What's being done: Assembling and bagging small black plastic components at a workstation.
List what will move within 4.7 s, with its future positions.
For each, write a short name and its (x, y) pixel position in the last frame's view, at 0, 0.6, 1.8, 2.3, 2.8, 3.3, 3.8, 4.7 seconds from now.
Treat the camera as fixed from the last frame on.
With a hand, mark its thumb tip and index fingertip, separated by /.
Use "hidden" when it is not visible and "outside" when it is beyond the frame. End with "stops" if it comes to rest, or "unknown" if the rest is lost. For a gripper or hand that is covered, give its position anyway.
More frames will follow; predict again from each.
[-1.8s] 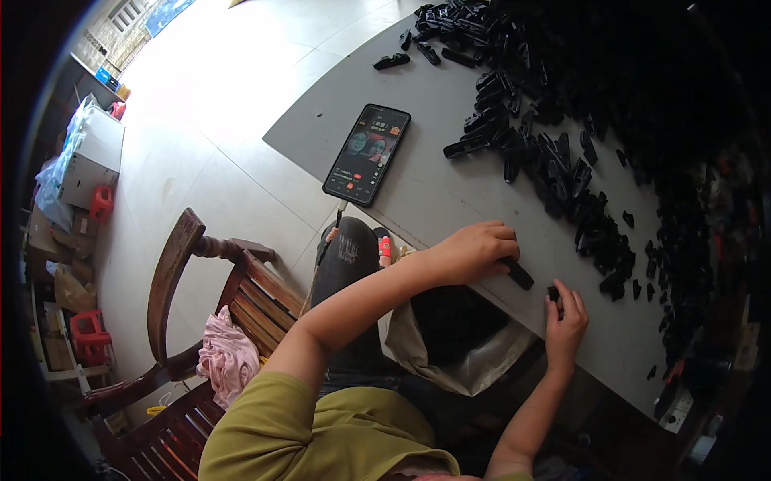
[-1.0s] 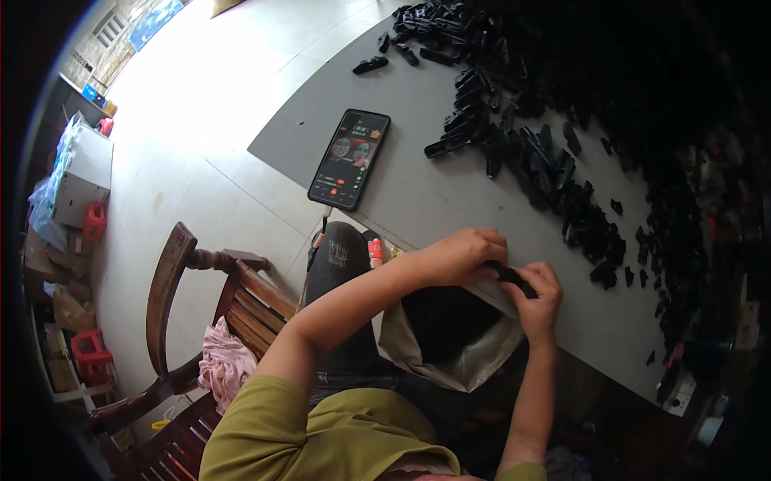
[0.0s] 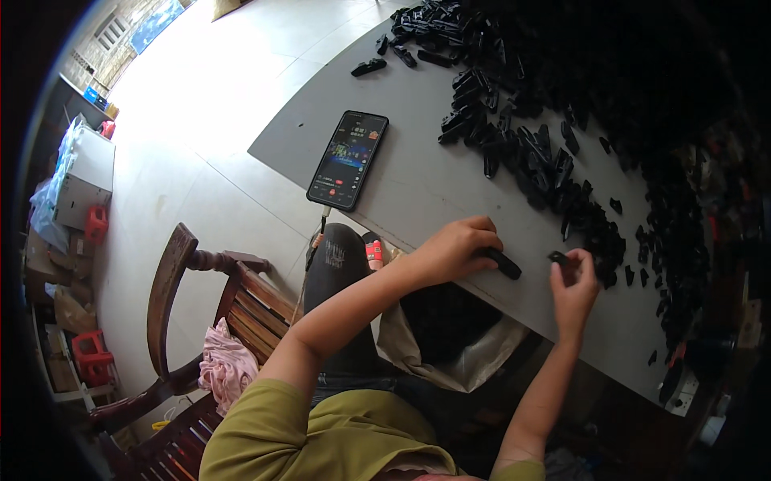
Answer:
small black plastic cap: (561, 261) (534, 291) hidden hidden hidden hidden hidden hidden
long black plastic clip: hidden hidden (481, 233) (488, 252) (485, 263) (480, 263) hidden hidden
small black plastic cap: hidden hidden (582, 276) (555, 285) (516, 273) (507, 280) hidden hidden
long black plastic clip: hidden hidden hidden hidden hidden hidden (479, 136) (504, 277)
small black plastic cap: hidden hidden hidden hidden hidden hidden (568, 259) (534, 299)
left hand: (491, 265)/(500, 249) (489, 274)/(495, 261) (466, 236)/(473, 223) (485, 251)/(489, 235) (475, 270)/(489, 248) (475, 272)/(483, 257) (485, 178)/(483, 156) (487, 282)/(497, 268)
right hand: (554, 268)/(567, 256) (518, 289)/(525, 276) (577, 274)/(585, 267) (551, 290)/(563, 279) (516, 284)/(524, 264) (494, 288)/(498, 264) (565, 260)/(570, 244) (522, 300)/(529, 281)

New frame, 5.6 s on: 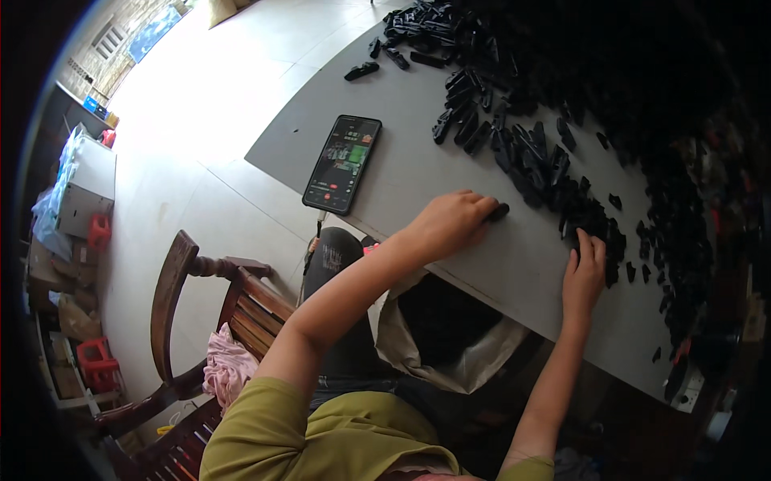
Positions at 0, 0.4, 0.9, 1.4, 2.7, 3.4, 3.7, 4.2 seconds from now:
long black plastic clip: (495, 213) (494, 229) (487, 250) (487, 260) (487, 289) (487, 289) (487, 289) hidden
small black plastic cap: hidden (571, 248) (557, 277) (506, 269) hidden hidden hidden hidden
long black plastic clip: hidden hidden hidden hidden (492, 230) (486, 256) (488, 259) (490, 271)
small black plastic cap: hidden hidden hidden hidden (514, 293) (518, 276) (516, 277) hidden
long black plastic clip: hidden hidden hidden hidden (468, 186) (468, 186) (468, 186) (497, 200)
left hand: (482, 223)/(493, 204) (480, 229)/(491, 216) (479, 262)/(491, 238) (474, 267)/(482, 254) (482, 245)/(490, 224) (474, 257)/(481, 244) (480, 265)/(489, 249) (492, 209)/(497, 196)
right hand: (576, 251)/(583, 232) (566, 251)/(575, 234) (557, 283)/(563, 260) (504, 278)/(514, 262) (508, 294)/(518, 282) (504, 275)/(513, 258) (500, 274)/(508, 258) (571, 244)/(583, 234)

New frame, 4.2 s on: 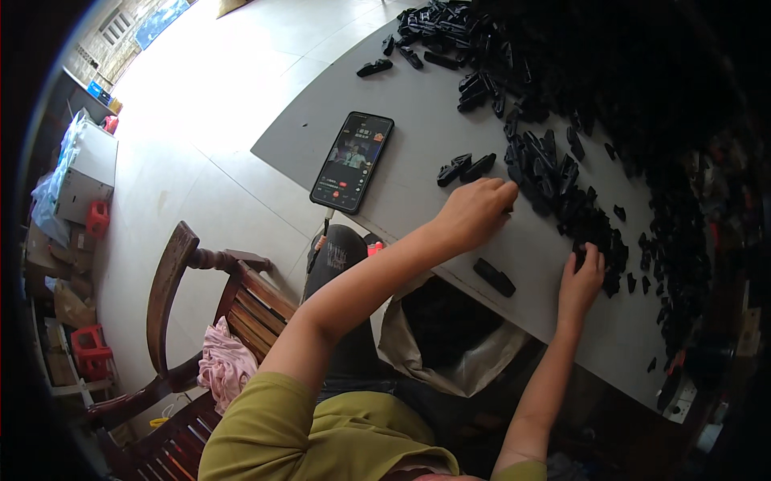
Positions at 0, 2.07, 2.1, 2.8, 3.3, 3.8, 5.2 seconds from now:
long black plastic clip: (506, 207) (493, 284) (493, 284) (493, 284) (493, 284) hidden hidden
long black plastic clip: (478, 167) (491, 158) (492, 159) (502, 249) (507, 252) hidden hidden
small black plastic cap: hidden hidden hidden (528, 250) (537, 272) hidden hidden
long black plastic clip: (454, 170) (454, 170) (454, 170) (454, 170) (454, 170) (454, 159) (500, 266)
small black plastic cap: hidden hidden hidden (568, 246) (568, 246) (568, 246) (531, 288)
left hand: (498, 215)/(504, 203) (485, 173)/(483, 159) (486, 175)/(486, 161) (494, 253)/(500, 240) (492, 256)/(498, 242) (462, 196)/(460, 174) (490, 268)/(499, 255)
right hand: (573, 253)/(585, 244) (566, 259)/(574, 243) (563, 258)/(571, 242) (528, 257)/(538, 241) (520, 267)/(529, 253) (508, 285)/(518, 272) (509, 287)/(519, 272)

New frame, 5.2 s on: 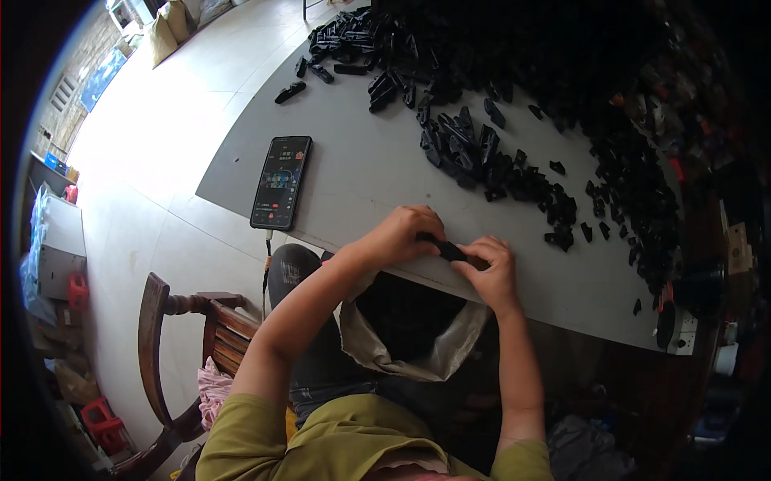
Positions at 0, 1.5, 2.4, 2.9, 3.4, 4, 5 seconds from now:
long black plastic clip: (443, 248) (441, 272) stops
long black plastic clip: hidden (455, 226) (455, 226) (455, 226) (457, 227) (461, 230) (463, 240)
small black plastic cap: hidden (493, 239) (494, 238) (497, 239) (520, 228) (488, 239) (494, 251)
left hand: (433, 251)/(439, 237) (348, 464)/outside (328, 474)/outside (318, 472)/outside (444, 227)/(456, 207) (448, 237)/(453, 222) (448, 245)/(454, 232)
right hand: (458, 266)/(464, 249) (491, 236)/(490, 223) (492, 237)/(492, 224) (497, 235)/(496, 222) (520, 231)/(518, 214) (474, 239)/(477, 220) (481, 253)/(485, 234)

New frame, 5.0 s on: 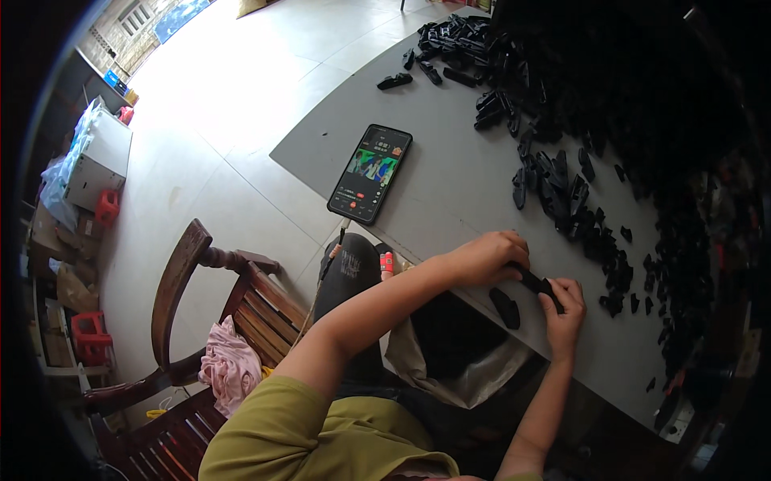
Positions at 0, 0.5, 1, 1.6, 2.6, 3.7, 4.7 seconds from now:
long black plastic clip: (530, 280) (515, 300) (513, 304) (513, 304) (513, 304) hidden hidden
long black plastic clip: (519, 189) (519, 189) (537, 231) (528, 266) (524, 275) hidden hidden
small black plastic cap: hidden hidden (602, 287) (596, 286) (541, 294) hidden hidden
long black plastic clip: hidden hidden hidden hidden hidden (534, 222) (520, 289)
small black plastic cap: hidden hidden hidden (568, 277) (568, 277) (568, 277) (550, 308)
left hand: (515, 281)/(524, 270) (515, 273)/(527, 263) (519, 225)/(532, 218) (521, 269)/(531, 257) (514, 286)/(527, 272) (491, 308)/(523, 296) (505, 289)/(514, 277)
right hand: (541, 297)/(550, 280) (541, 308)/(549, 286) (593, 301)/(602, 281) (591, 295)/(600, 282) (525, 289)/(535, 273) (518, 312)/(523, 296) (535, 308)/(544, 292)

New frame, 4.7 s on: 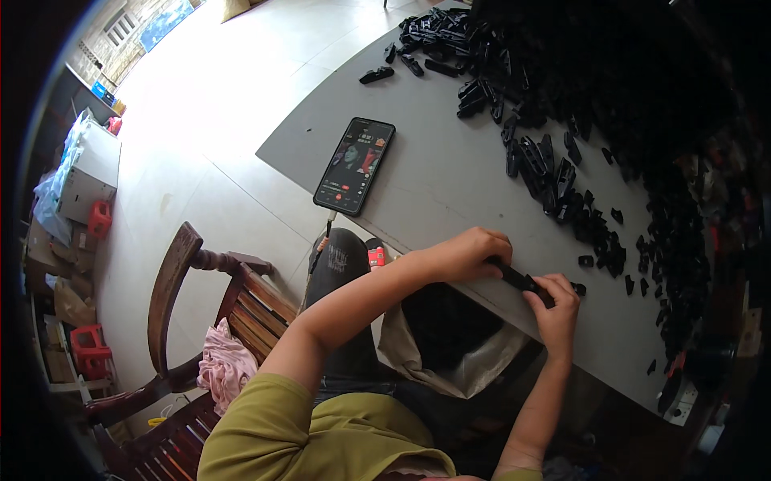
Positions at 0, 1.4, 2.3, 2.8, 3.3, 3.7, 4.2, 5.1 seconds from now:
long black plastic clip: hidden (508, 264) (506, 298) (496, 298) (496, 298) (496, 298) (496, 298) hidden
small black plastic cap: (578, 290) (531, 272) hidden hidden hidden hidden hidden hidden
small black plastic cap: (585, 261) (585, 261) (580, 266) (576, 268) (562, 285) (550, 281) (521, 292) (529, 304)
long black plastic clip: hidden hidden hidden hidden hidden (505, 230) (507, 256) (505, 282)
left hand: (495, 276)/(504, 263) (501, 275)/(513, 261) (506, 282)/(518, 270) (556, 204)/(557, 175) (517, 212)/(526, 189) (498, 227)/(506, 213) (494, 271)/(501, 256) (494, 275)/(518, 268)
right hand: (527, 293)/(535, 277) (531, 277)/(533, 261) (548, 284)/(552, 261) (570, 275)/(573, 258) (558, 282)/(566, 273) (546, 282)/(555, 272) (517, 293)/(527, 281) (516, 304)/(527, 291)

